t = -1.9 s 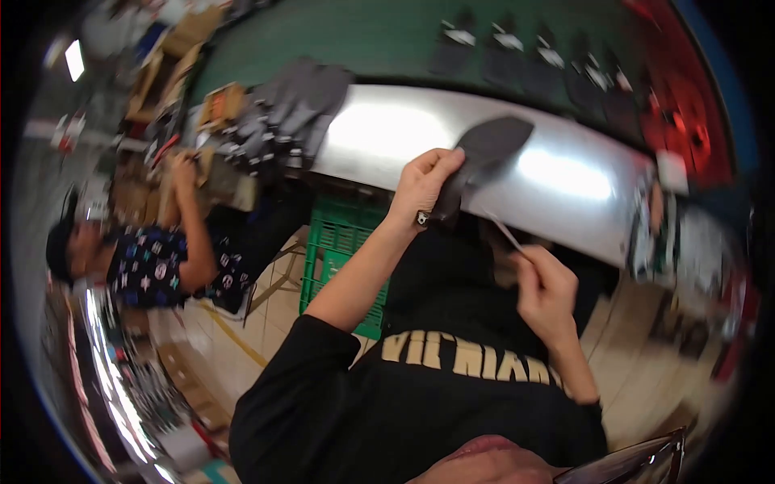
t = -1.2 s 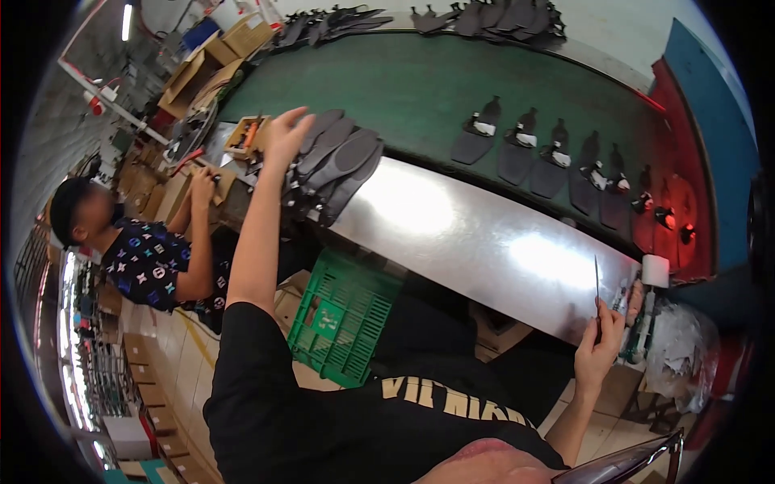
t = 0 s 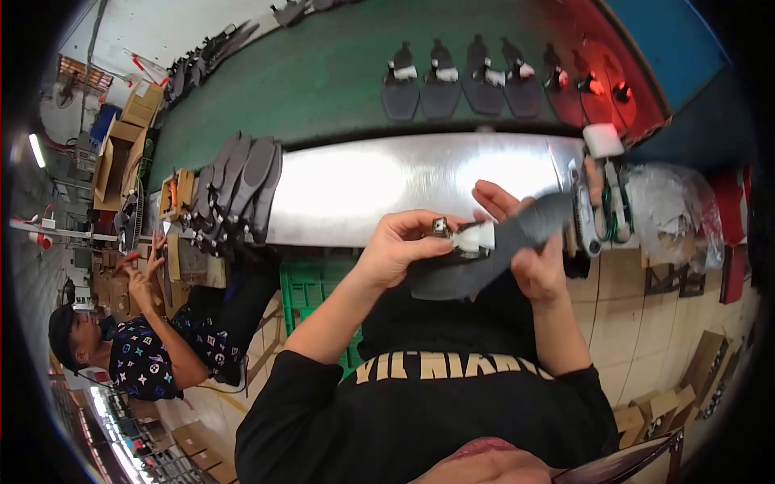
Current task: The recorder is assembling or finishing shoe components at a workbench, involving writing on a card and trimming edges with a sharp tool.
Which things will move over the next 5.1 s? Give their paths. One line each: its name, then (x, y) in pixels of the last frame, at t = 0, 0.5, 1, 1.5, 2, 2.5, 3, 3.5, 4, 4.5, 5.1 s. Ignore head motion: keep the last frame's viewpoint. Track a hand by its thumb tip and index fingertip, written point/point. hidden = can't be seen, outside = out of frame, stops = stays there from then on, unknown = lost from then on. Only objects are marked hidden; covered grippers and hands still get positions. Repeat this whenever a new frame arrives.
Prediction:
black heeled shoe sole: (484, 252) (458, 259) (457, 269) (458, 271) (464, 276) (477, 284) (471, 279) (471, 282) (472, 284) (469, 285) (471, 293)
left hand: (440, 233)/(447, 211) (422, 255)/(427, 232) (424, 264)/(428, 239) (426, 266)/(429, 240) (427, 274)/(433, 250) (424, 288)/(438, 267) (432, 272)/(449, 247) (435, 277)/(449, 249) (433, 273)/(446, 248) (430, 258)/(444, 247) (439, 280)/(450, 277)
right hand: (514, 255)/(508, 217) (477, 284)/(486, 248) (471, 291)/(469, 254) (472, 293)/(468, 256) (473, 293)/(464, 259) (468, 300)/(464, 267) (469, 287)/(467, 268) (464, 296)/(464, 280) (456, 297)/(462, 284) (461, 292)/(462, 279) (462, 292)/(472, 288)

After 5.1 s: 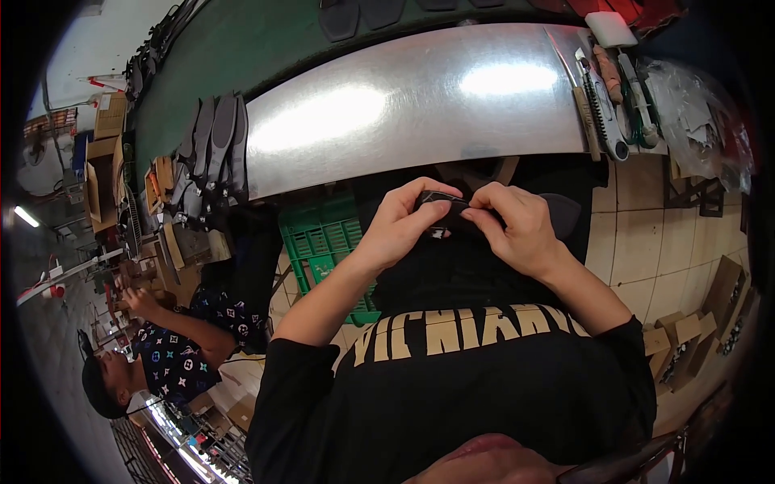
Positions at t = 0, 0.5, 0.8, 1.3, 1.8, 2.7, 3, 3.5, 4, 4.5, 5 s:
slim wooden-handled metal tool: (578, 93) (578, 93) (572, 81) (530, 130) (458, 177) (443, 196) (439, 194) (440, 198) (461, 171) (522, 111) (584, 77)
black heeled shoe sole: (482, 213) (455, 191) (409, 116) (438, 114) (460, 97) (479, 153) (412, 78) (370, 106) (331, 89) (220, 143) (220, 143)
black heeled shoe sole: (339, 17) (339, 17) (339, 17) (339, 17) (339, 17) (339, 17) (339, 17) (339, 17) (339, 17) (339, 17) (323, 11)
left hand: (441, 200)/(454, 195) (419, 181)/(431, 176) (344, 158)/(357, 139) (386, 154)/(407, 155) (404, 142)/(423, 151) (313, 191)/(403, 168) (332, 140)/(387, 140) (350, 139)/(404, 147) (283, 125)/(314, 115) (147, 181)/(148, 183) (320, 5)/outside
right hand: (471, 211)/(483, 206) (469, 190)/(470, 179) (573, 90)/(575, 64) (535, 143)/(523, 125) (466, 189)/(450, 155) (458, 203)/(445, 194) (456, 207)/(445, 197) (447, 205)/(448, 203) (474, 185)/(465, 182) (533, 122)/(521, 111) (579, 98)/(573, 77)

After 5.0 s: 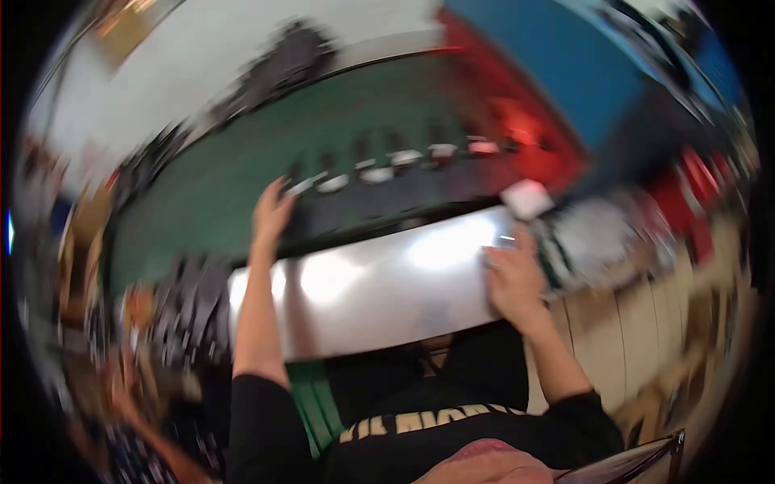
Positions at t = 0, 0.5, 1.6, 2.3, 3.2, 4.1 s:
slim wooden-handled metal tool: (499, 254) (499, 267) (490, 270) stops
black heeled shoe sole: (293, 198) (285, 196) (445, 361) (404, 341) (406, 350) (413, 355)
left hand: (291, 195)/(281, 180) (285, 204)/(275, 195) (405, 393)/(403, 374) (356, 362)/(352, 338) (367, 363)/(360, 339) (370, 367)/(368, 346)
right hand: (497, 272)/(491, 257) (475, 275)/(476, 256) (480, 361)/(487, 340) (412, 358)/(401, 322) (414, 370)/(398, 342) (411, 370)/(391, 344)

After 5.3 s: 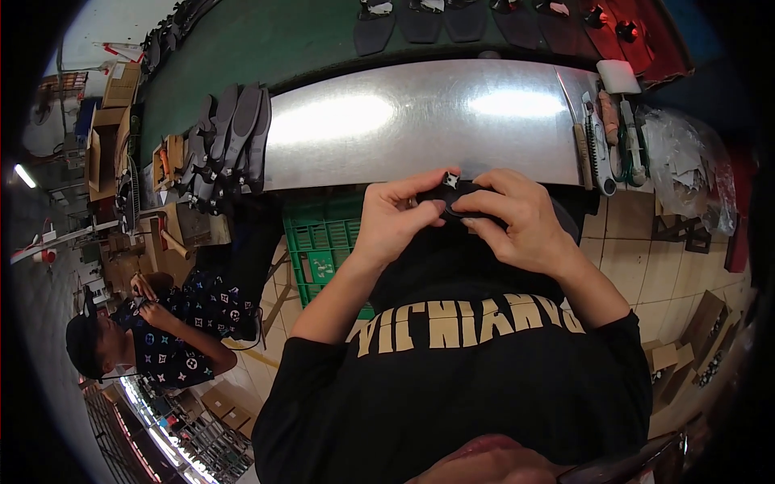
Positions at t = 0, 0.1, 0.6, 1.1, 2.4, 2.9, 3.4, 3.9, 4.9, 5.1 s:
slim wooden-handled metal tool: (576, 127) (576, 127) (576, 127) (576, 127) (569, 117) (521, 138) (466, 182) (463, 191) (467, 189) (453, 198)
black heeled shoe sole: (480, 202) (481, 205) (484, 195) (484, 204) (440, 122) (433, 102) (467, 96) (481, 104) (485, 158) (486, 154)
left hand: (436, 201)/(449, 172) (438, 200)/(450, 171) (445, 189)/(455, 163) (442, 181)/(462, 175) (380, 147)/(394, 142) (390, 135)/(403, 135) (411, 127)/(426, 129) (420, 140)/(436, 144) (347, 156)/(428, 163) (337, 154)/(420, 160)
right hand: (476, 220)/(469, 202) (475, 225)/(469, 204) (475, 215)/(479, 201) (482, 196)/(491, 188) (561, 125)/(562, 106) (523, 141)/(514, 119) (476, 186)/(473, 133) (466, 196)/(459, 151) (477, 192)/(462, 185) (464, 203)/(455, 196)

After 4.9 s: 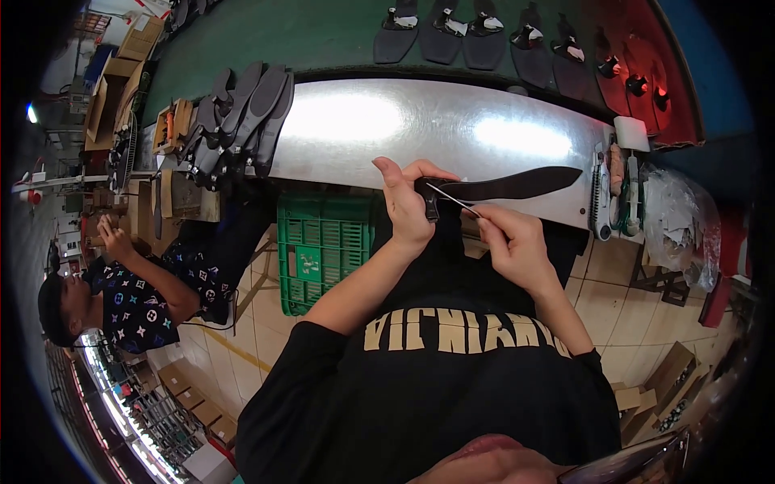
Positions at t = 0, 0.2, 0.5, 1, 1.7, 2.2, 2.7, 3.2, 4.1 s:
slim wooden-handled metal tool: (477, 214) (463, 220) (477, 205) (459, 219) (518, 185) (563, 146) (578, 146) (581, 165) (581, 165)
black heeled shoe sole: (496, 188) (498, 184) (452, 106) (408, 118) (193, 91) (205, 108) stops
black heeled shoe sole: (397, 30) (397, 30) (397, 30) (397, 30) (397, 30) (397, 30) (393, 23) (507, 183) (489, 216)
left hand: (372, 162)/(446, 183) (362, 158)/(439, 179) (391, 143)/(441, 164) (390, 139)/(439, 167) (174, 110)/(181, 115) (356, 27)/(339, 17) (393, 30)/(386, 23) (461, 174)/(470, 151) (448, 207)/(453, 179)
right hand: (486, 219)/(473, 210) (473, 227)/(465, 220) (479, 223)/(476, 215) (462, 228)/(464, 225) (523, 190)/(520, 200) (569, 166)/(570, 143) (578, 167)/(584, 142) (544, 182)/(535, 142) (494, 240)/(503, 196)

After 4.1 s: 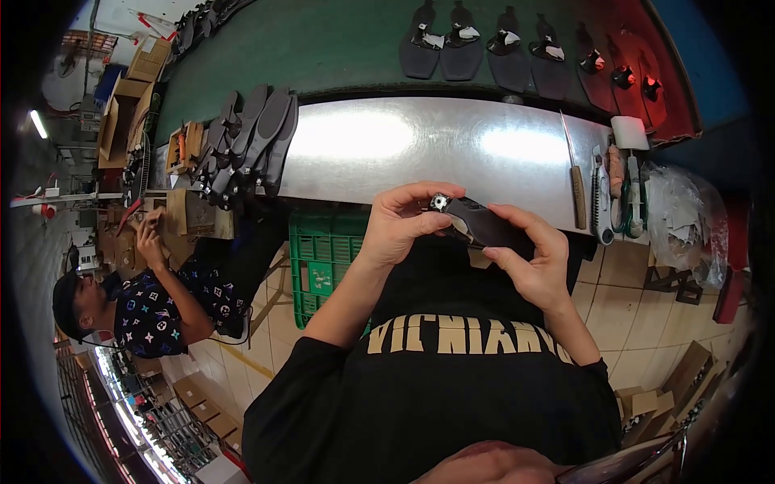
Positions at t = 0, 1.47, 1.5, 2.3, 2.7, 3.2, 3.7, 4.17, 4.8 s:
slim wooden-handled metal tool: (575, 172) (575, 172) (575, 172) (575, 172) (575, 172) (575, 172) (575, 172) (577, 168) (461, 231)
black heeled shoe sole: (487, 227) (498, 243) (498, 241) (495, 242) (497, 242) (496, 247) (494, 255) (428, 143) (473, 148)
left hand: (444, 220)/(449, 194) (452, 236)/(471, 212) (454, 233)/(471, 208) (455, 232)/(468, 206) (450, 223)/(463, 198) (459, 230)/(474, 220) (461, 240)/(467, 241) (374, 180)/(387, 171) (425, 184)/(440, 186)
right hand: (490, 251)/(496, 207) (488, 252)/(488, 218) (488, 251)/(488, 218) (481, 260)/(486, 244) (480, 259)/(485, 246) (489, 244)/(499, 241) (483, 252)/(488, 247) (569, 176)/(580, 151) (467, 237)/(460, 198)

